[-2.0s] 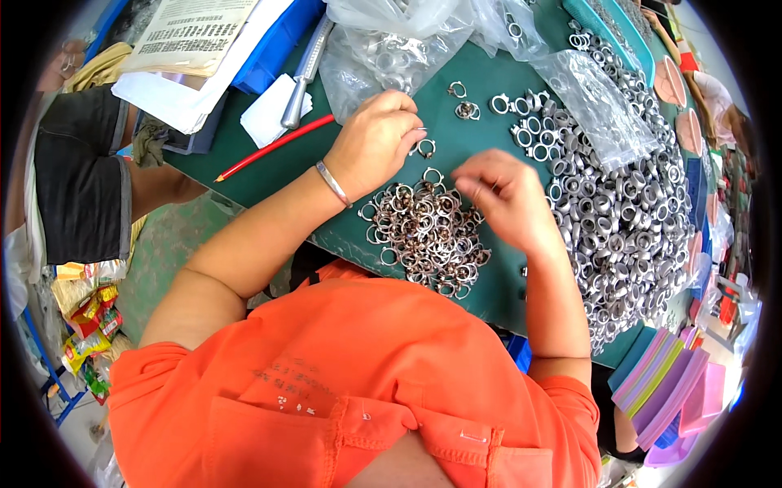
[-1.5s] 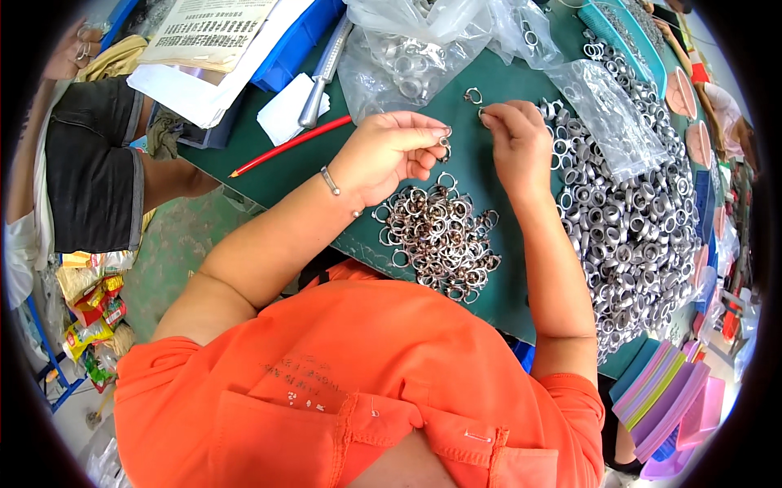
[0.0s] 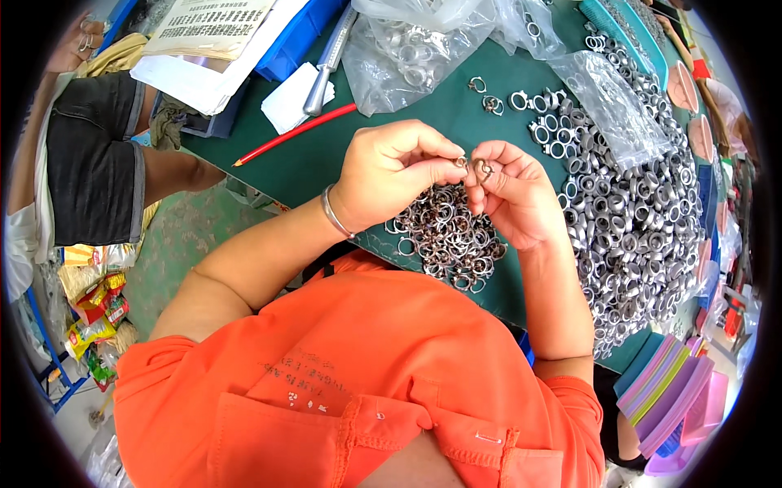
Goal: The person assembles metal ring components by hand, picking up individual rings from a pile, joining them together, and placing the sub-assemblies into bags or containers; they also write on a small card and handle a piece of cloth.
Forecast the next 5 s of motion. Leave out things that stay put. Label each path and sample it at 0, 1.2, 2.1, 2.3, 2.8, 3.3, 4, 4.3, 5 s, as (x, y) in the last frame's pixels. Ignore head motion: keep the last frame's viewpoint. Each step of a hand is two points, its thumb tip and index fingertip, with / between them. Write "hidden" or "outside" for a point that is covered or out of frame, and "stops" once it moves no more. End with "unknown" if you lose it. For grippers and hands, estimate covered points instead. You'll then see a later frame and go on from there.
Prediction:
metal ring: (492, 105) (496, 132) (486, 170) (489, 177) (475, 171) hidden hidden hidden hidden
metal ring: (478, 84) (478, 84) (478, 84) (478, 84) (478, 84) (489, 143) hidden hidden hidden
left hand: (452, 169)/(454, 157) (452, 141)/(453, 127) (469, 171)/(470, 165) (476, 190)/(474, 180) (443, 196)/(444, 188) (353, 480)/(336, 486) outside unknown
right hand: (483, 165)/(475, 152) (498, 137)/(498, 132) (490, 171)/(481, 162) (488, 176)/(479, 164) (484, 167)/(477, 152) (485, 140)/(483, 129) (507, 184)/(487, 160) (644, 166)/(638, 133) (641, 142)/(665, 138)

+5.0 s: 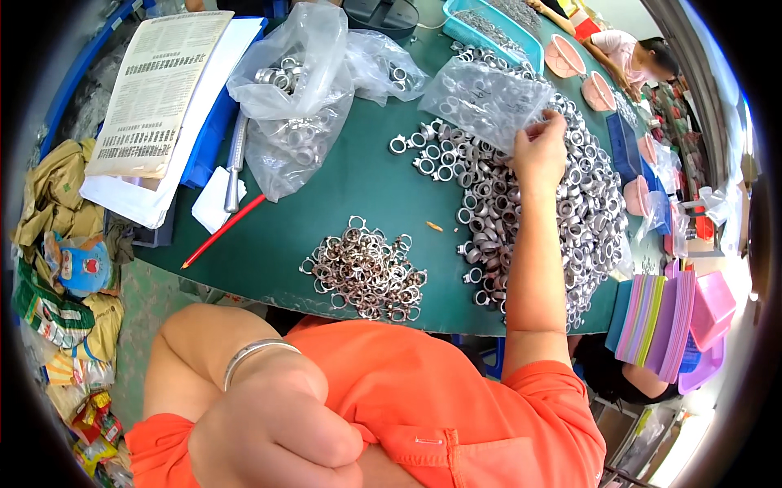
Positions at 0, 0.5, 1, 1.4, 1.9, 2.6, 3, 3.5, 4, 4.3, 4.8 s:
clear plastic zip bag: (486, 104) (491, 93) (430, 115) (417, 126) (410, 132) (366, 187) (379, 177) (405, 132) (427, 136) (415, 134) (436, 126)
right hand: (522, 130)/(544, 116) (561, 132)/(565, 124) (526, 138)/(526, 129) (511, 146)/(509, 139) (512, 159)/(510, 153) (446, 231)/(453, 205) (461, 217)/(463, 194) (444, 197)/(449, 188) (499, 201)/(511, 183) (440, 230)/(462, 201) (487, 192)/(480, 185)

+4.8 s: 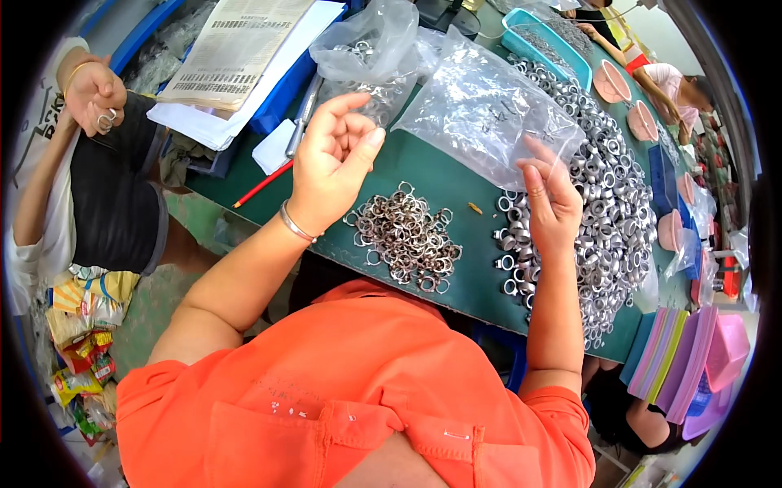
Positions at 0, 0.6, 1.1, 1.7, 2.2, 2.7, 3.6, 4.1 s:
clear plastic zip bag: (486, 112) (451, 130) (493, 114) (493, 103) (486, 122) (449, 157) (449, 147) (459, 131)
left hand: (378, 132)/(367, 94) (365, 129)/(378, 138) (348, 121)/(346, 116) (255, 117)/(250, 97) (273, 125)/(266, 101) (406, 166)/(405, 162) (417, 144)/(416, 135) (437, 130)/(413, 103)
right hand: (526, 171)/(521, 165) (488, 176)/(485, 170) (530, 155)/(524, 148) (522, 166)/(515, 149) (533, 161)/(527, 155) (526, 175)/(521, 167) (417, 293)/(413, 247) (404, 270)/(401, 224)

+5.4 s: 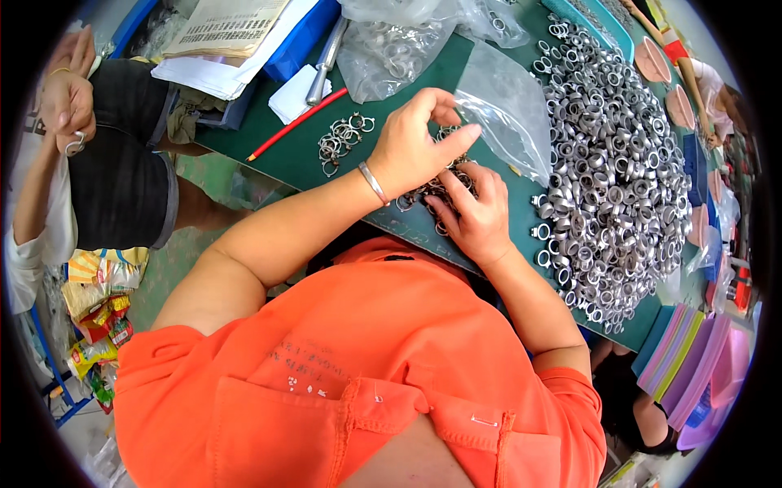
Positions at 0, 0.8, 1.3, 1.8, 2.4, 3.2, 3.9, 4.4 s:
clear plastic zip bag: (506, 110) (513, 47) (530, 100) (527, 78) (525, 61) (537, 50) (500, 60) (506, 63)
bunch of shiny metal rings: (442, 185) (442, 173) (465, 184) (495, 181) (531, 126) (503, 70) (465, 77) (462, 67)
left hand: (466, 130)/(454, 114) (506, 22)/outside (478, 116)/(504, 88) (503, 112)/(512, 96) (507, 110)/(524, 90) outside (500, 11)/outside (450, 151)/(431, 109)
right hand: (436, 199)/(443, 173) (434, 202)/(440, 179) (450, 187)/(461, 171) (510, 146)/(500, 136) (542, 101)/(531, 92) (590, 24)/(581, 14) (554, 54)/(545, 38) (410, 206)/(428, 133)

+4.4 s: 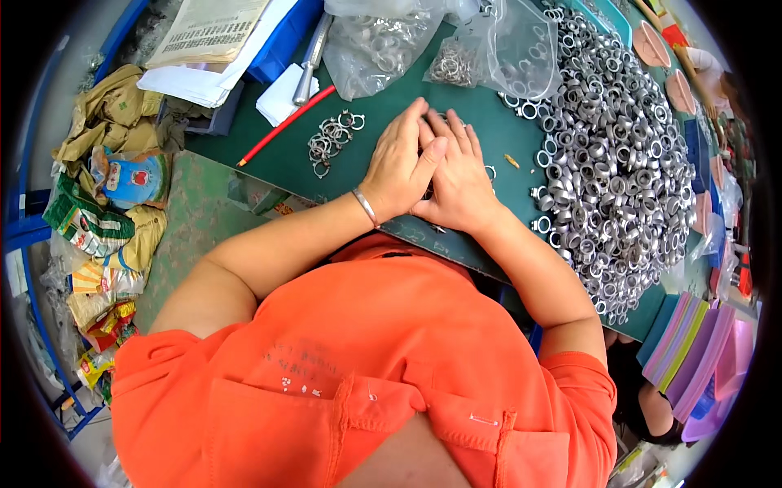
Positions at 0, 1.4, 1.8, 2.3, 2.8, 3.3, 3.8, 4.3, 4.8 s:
clear plastic zip bag: (499, 51) (503, 50) (489, 14) (472, 25) (486, 41) (486, 41) (486, 41) (484, 55) (493, 77)
bunch of shiny metal rings: (430, 171) (562, 66) (531, 36) hidden hidden hidden hidden hidden hidden
small bunch of shiny metal rings: hidden (425, 184) (425, 184) (425, 184) (424, 167) (463, 132) hidden hidden hidden
left hand: (443, 146)/(423, 103) (501, 65)/(474, 82) (524, 42)/(504, 50) (448, 12)/(447, 35) (426, 189)/(427, 143) (424, 209)/(424, 170) (434, 163)/(429, 153) (510, 111)/(507, 109) (274, 106)/(269, 95)
right hand: (406, 203)/(420, 128) (558, 49)/(558, 39) (491, 29)/(499, 32) outside (405, 208)/(427, 122) (442, 127)/(447, 121) outside (592, 64)/(597, 54) (333, 108)/(321, 99)

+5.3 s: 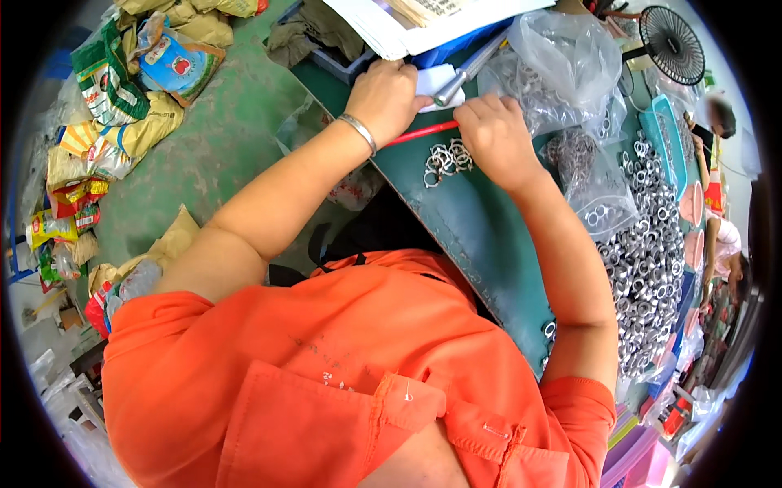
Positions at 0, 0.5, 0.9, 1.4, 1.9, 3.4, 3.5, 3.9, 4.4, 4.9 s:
red pencil: (418, 133) (461, 147) (530, 185) (506, 153) (514, 122) (534, 258) (534, 257) (535, 257) (464, 84) (474, 61)
small white card: (434, 84) (434, 84) (434, 84) (434, 84) (434, 84) (434, 84) (434, 84) (440, 86) (403, 130) (438, 197)
left hand: (423, 99)/(412, 77) (423, 103)/(401, 81) (424, 103)/(401, 69) (426, 97)/(409, 67) (417, 93)/(406, 76) (422, 101)/(403, 71) (423, 102)/(406, 70) (425, 98)/(415, 84) (388, 130)/(373, 133) (413, 174)/(416, 175)
right hand: (470, 125)/(467, 121) (504, 153)/(513, 148) (545, 176)/(554, 167) (494, 162)/(500, 158) (507, 135)/(507, 141) (511, 234)/(513, 230) (512, 234)/(513, 230) (510, 231)/(513, 225) (471, 78)/(469, 63) (472, 38)/(469, 23)

